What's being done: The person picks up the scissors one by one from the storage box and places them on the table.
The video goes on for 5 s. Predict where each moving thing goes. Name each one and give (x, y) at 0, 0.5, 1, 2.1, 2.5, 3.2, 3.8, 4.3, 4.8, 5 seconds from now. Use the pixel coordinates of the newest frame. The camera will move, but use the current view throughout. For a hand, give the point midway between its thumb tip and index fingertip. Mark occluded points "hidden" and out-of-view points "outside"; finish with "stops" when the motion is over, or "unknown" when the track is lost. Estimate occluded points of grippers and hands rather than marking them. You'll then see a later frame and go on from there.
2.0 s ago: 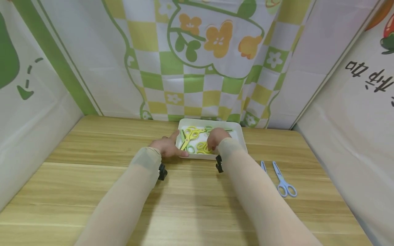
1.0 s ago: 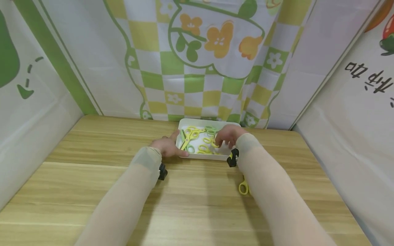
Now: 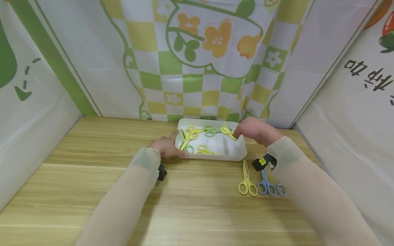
yellow scissors: (228, 133) (234, 146) (232, 171) (228, 183) stops
right hand: (228, 136) (239, 154) (237, 179) (232, 187) (232, 186) (232, 179) (232, 140) stops

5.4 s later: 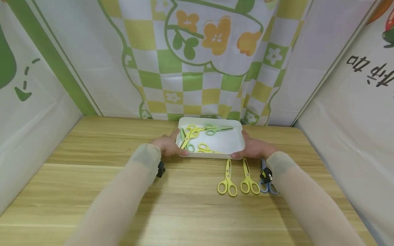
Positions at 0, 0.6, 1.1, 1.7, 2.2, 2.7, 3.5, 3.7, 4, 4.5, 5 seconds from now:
yellow scissors: (207, 150) (207, 150) (207, 150) (208, 150) (209, 149) (209, 142) (207, 145) (205, 156) (202, 173) (199, 186) (206, 180)
left hand: (179, 140) (200, 134) (200, 144) (197, 144) (198, 139) (198, 138) (189, 146) (188, 156) (183, 174) (183, 185) (198, 188)

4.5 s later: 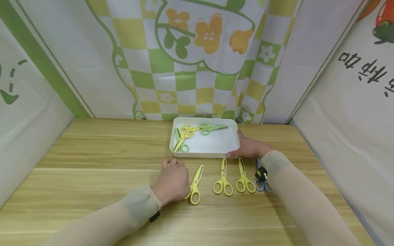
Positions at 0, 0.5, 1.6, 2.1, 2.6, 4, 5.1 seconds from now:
yellow scissors: (195, 187) (201, 180) stops
yellow scissors: (182, 138) (182, 138) (182, 138) (182, 138) (193, 137) (206, 147) hidden
left hand: (178, 186) (193, 188) (197, 177) (186, 135) (191, 144) (196, 143) (202, 140)

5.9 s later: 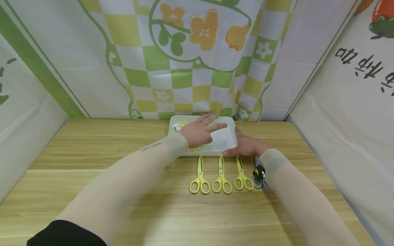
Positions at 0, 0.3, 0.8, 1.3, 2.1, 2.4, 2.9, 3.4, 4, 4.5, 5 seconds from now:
yellow scissors: (201, 146) (196, 156) (186, 148) (176, 170) (177, 183) (176, 181) (181, 177) stops
green scissors: (175, 130) (175, 130) (175, 130) (175, 130) (175, 130) (175, 130) (175, 130) (175, 130) (178, 141) stops
left hand: (200, 141) (205, 149) (194, 173) (177, 194) (170, 187) (169, 188) (175, 185) (169, 146) (165, 141) stops

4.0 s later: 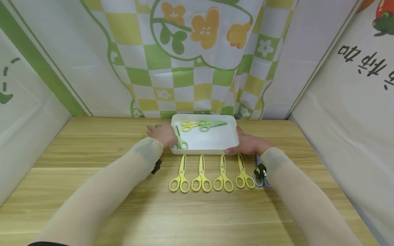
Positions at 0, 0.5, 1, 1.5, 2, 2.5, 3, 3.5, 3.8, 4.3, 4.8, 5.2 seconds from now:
green scissors: (179, 139) (180, 139) (181, 139) (182, 138) (175, 133) (154, 142) (160, 152) (165, 154) (166, 154) (168, 159) stops
left hand: (166, 140) (166, 137) (167, 138) (168, 139) (158, 138) (142, 146) (146, 154) (151, 156) (151, 156) (154, 145) (191, 122) (200, 131)

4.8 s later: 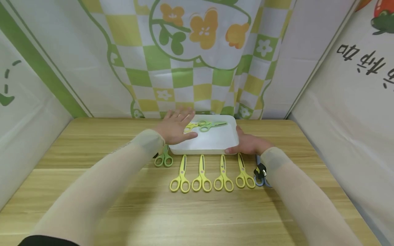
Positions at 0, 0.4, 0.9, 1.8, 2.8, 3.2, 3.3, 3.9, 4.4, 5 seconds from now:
green scissors: (211, 125) (211, 125) (211, 125) (208, 131) (207, 133) (206, 133) (207, 133) (204, 136) (202, 134) (198, 127)
left hand: (190, 122) (199, 131) (201, 138) (196, 134) (193, 132) (193, 129) (192, 129) (190, 128) (189, 128) (181, 126)

